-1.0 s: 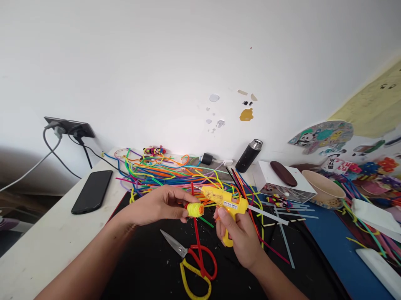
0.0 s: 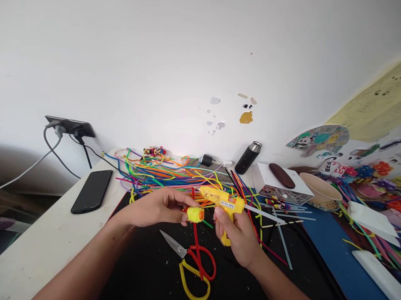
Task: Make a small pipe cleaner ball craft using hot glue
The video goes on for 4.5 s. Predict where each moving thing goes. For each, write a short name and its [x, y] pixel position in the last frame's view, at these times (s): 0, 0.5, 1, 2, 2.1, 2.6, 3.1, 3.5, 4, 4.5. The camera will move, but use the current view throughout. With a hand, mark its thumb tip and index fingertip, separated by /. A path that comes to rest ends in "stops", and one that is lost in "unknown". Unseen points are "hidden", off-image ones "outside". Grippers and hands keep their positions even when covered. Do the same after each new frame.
right hand: [216, 206]/[215, 222] [218, 206]/[217, 222] [216, 206]/[218, 225] [216, 206]/[219, 225] [216, 207]/[218, 225] [214, 211]/[219, 231] [213, 213]/[217, 237] [213, 213]/[215, 235] [216, 210]/[218, 230] [216, 208]/[219, 228]

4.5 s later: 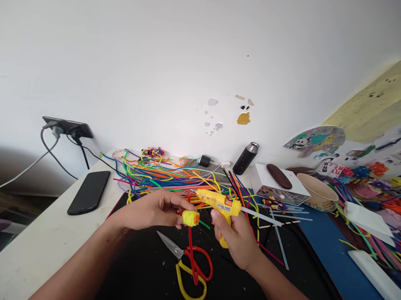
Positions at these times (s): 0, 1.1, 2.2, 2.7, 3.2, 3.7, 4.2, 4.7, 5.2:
yellow hot glue gun: [221, 204] [229, 206] [137, 246] [135, 256] stops
yellow pipe cleaner ball: [190, 218] [178, 196] [157, 164] [176, 182] [190, 198] [186, 191] [187, 182] [188, 180] [188, 179]
red pipe cleaner: [190, 238] [184, 225] [187, 204] [189, 221] [199, 236] [206, 226] [204, 222] [204, 210] [204, 211]
left hand: [186, 226]/[198, 217] [173, 202]/[182, 193] [154, 171]/[158, 161] [172, 189]/[178, 179] [187, 206]/[195, 194] [185, 196]/[190, 187] [186, 184]/[188, 175] stops
right hand: [212, 209]/[216, 228] [219, 209]/[216, 228] [135, 262]/[149, 241] [189, 214]/[188, 219] [193, 208]/[185, 221] [200, 200]/[194, 210] [196, 200]/[192, 210] [198, 204]/[195, 210] [198, 205]/[194, 211]

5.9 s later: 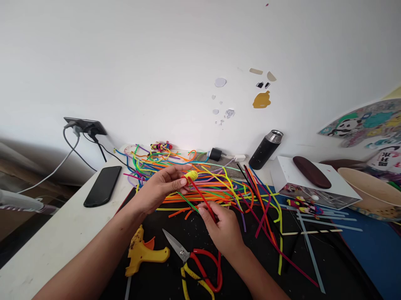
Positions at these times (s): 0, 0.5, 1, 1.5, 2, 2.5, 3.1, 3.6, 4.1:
yellow pipe cleaner ball: [191, 176] [193, 177] [190, 175] [188, 175] [188, 176] [192, 181] [196, 185] [198, 189] [199, 193]
red pipe cleaner: [211, 213] [215, 224] [210, 217] [200, 209] [200, 213] [192, 236] [190, 241] [199, 245] [204, 248]
left hand: [188, 180]/[191, 170] [189, 181]/[194, 171] [186, 179]/[191, 169] [182, 179]/[188, 169] [183, 180]/[190, 171] [187, 185]/[194, 176] [192, 190]/[197, 181] [193, 194]/[199, 185] [195, 198]/[201, 189]
right hand: [202, 207]/[198, 211] [209, 199]/[199, 211] [203, 199]/[199, 212] [199, 206]/[203, 222] [195, 208]/[193, 212] [197, 200]/[194, 210] [188, 201]/[187, 216] [191, 206]/[195, 223] [192, 209]/[199, 226]

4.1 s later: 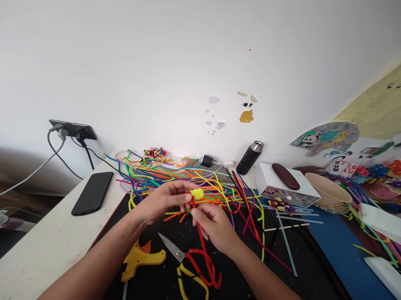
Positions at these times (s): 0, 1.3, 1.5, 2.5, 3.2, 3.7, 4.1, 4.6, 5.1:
yellow pipe cleaner ball: [197, 194] [202, 201] [202, 201] [205, 200] [205, 204] [206, 206] [207, 208] [210, 213] [209, 217]
red pipe cleaner: [202, 241] [210, 246] [209, 246] [200, 249] [209, 254] [216, 258] [217, 260] [224, 265] [227, 270]
left hand: [194, 198]/[198, 191] [199, 201]/[202, 196] [200, 201]/[202, 197] [203, 200]/[204, 195] [205, 204]/[205, 197] [205, 204]/[206, 199] [207, 205]/[209, 202] [209, 209]/[211, 205] [208, 214]/[212, 210]
right hand: [192, 208]/[196, 224] [195, 211]/[201, 229] [195, 211]/[202, 229] [196, 212]/[197, 228] [196, 214]/[197, 228] [199, 214]/[200, 223] [200, 214]/[203, 223] [202, 217]/[209, 212] [204, 222]/[205, 217]

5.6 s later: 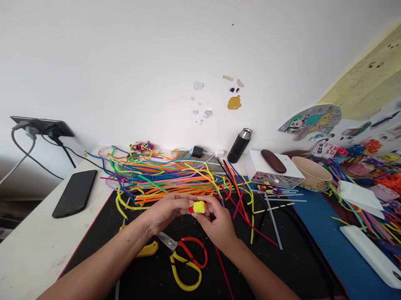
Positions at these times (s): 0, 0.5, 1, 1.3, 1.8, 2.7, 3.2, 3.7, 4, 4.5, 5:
yellow pipe cleaner ball: [199, 208] [200, 210] [200, 210] [199, 209] [200, 209] [207, 203] [206, 203] [203, 200] [201, 195] stops
red pipe cleaner: [218, 254] [218, 255] [214, 255] [213, 255] [212, 254] [214, 253] [212, 254] [211, 254] [209, 253] [202, 252] [197, 252]
left hand: [197, 203]/[203, 202] [197, 206]/[203, 202] [197, 203]/[203, 205] [196, 202]/[202, 206] [197, 201]/[202, 206] [198, 210]/[198, 200] [197, 209]/[199, 201] [193, 205]/[196, 197] [191, 200]/[194, 194] [189, 200]/[192, 192] [190, 200]/[192, 197]
right hand: [195, 213]/[195, 201] [195, 215]/[197, 208] [193, 216]/[198, 211] [193, 216]/[198, 211] [193, 215]/[197, 210] [200, 208]/[204, 205] [199, 208]/[203, 206] [199, 207]/[198, 207] [198, 208]/[197, 216] [196, 207]/[197, 218] [192, 210]/[194, 220]

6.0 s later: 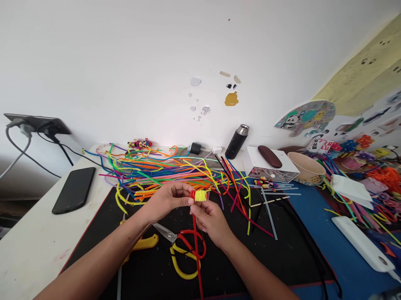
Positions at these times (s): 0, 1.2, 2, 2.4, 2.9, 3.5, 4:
yellow pipe cleaner ball: [200, 196] [200, 195] [200, 197] [198, 198] [195, 203] [190, 218] [188, 217]
red pipe cleaner: [197, 246] [199, 246] [194, 247] [197, 248] [203, 251] [221, 242] [224, 234]
left hand: [196, 203]/[195, 194] [196, 196]/[194, 194] [196, 196]/[195, 194] [194, 197]/[193, 195] [190, 202]/[191, 199] [185, 217]/[188, 213] [182, 215]/[187, 214]
right hand: [191, 205]/[192, 213] [193, 205]/[194, 216] [192, 206]/[193, 216] [192, 207]/[193, 213] [190, 211]/[191, 217] [194, 214]/[198, 219] [194, 207]/[200, 214]

